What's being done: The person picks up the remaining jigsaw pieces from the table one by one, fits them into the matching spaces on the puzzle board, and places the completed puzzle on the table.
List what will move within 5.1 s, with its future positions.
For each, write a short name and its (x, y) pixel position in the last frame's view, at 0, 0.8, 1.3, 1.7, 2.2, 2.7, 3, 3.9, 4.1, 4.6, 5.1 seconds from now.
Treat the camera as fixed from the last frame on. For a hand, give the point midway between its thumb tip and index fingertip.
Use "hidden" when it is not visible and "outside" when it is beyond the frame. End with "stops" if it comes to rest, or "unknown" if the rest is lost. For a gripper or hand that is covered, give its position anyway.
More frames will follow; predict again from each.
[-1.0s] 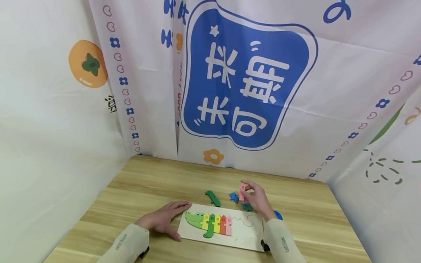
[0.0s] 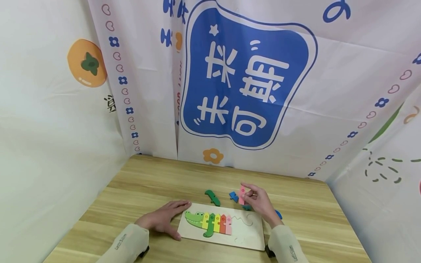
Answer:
pink jigsaw piece: (242, 195) (242, 213) (237, 224) stops
right hand: (236, 189) (234, 207) (229, 218) (227, 219) (227, 220) (227, 220) (226, 221) (245, 230) (245, 232) (237, 222) (208, 199)

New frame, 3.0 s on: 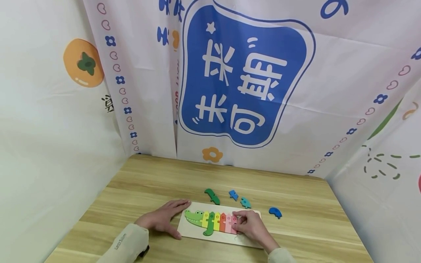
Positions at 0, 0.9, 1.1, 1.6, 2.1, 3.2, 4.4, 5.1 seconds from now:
dark green crocodile leg jigsaw piece: (212, 196) (212, 196) (212, 196) (212, 196) (212, 195) (221, 195) (225, 195) (233, 190)
right hand: (226, 220) (245, 228) (245, 230) (237, 220) (207, 198) (217, 200) (222, 191) (230, 186)

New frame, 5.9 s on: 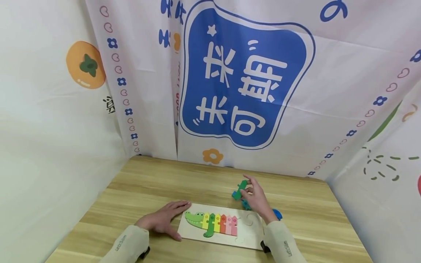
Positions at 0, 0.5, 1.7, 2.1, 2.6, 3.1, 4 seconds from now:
dark green crocodile leg jigsaw piece: (241, 188) (240, 190) (243, 218) (242, 227) stops
right hand: (236, 182) (235, 184) (237, 210) (236, 218) (235, 220) stops

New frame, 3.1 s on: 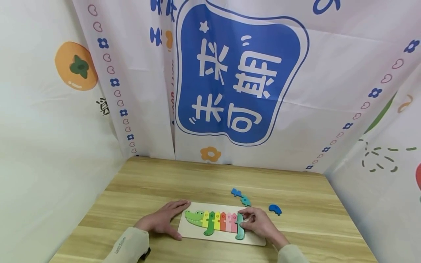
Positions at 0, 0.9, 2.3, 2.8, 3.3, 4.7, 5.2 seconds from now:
small bright blue jigsaw piece: (236, 193) (236, 193) (236, 193) (236, 193) (236, 193) (248, 181) (248, 184)
right hand: (233, 219) (232, 220) (249, 228) (246, 216) (228, 193) (242, 181) (242, 185)

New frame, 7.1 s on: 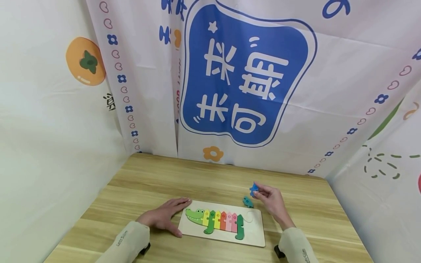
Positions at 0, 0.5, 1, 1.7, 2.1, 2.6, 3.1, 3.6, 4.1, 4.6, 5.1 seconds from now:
small bright blue jigsaw piece: (254, 190) (250, 200) (249, 219) (247, 226) stops
right hand: (248, 187) (243, 198) (241, 217) (240, 223) (240, 224) (241, 226) (247, 223) (248, 227) (248, 227) (248, 221) (240, 195)

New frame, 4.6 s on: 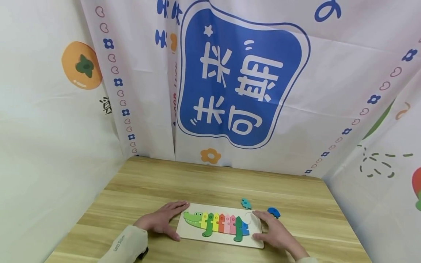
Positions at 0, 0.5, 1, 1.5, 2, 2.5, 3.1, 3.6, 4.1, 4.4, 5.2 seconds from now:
teal jigsaw piece: (246, 204) (246, 204) (246, 200) (250, 196) (247, 194) (248, 196) (248, 198) (250, 209) (252, 225) stops
right hand: (246, 222) (238, 196) (236, 200) (244, 194) (244, 191) (244, 193) (244, 195) (246, 205) (248, 221) stops

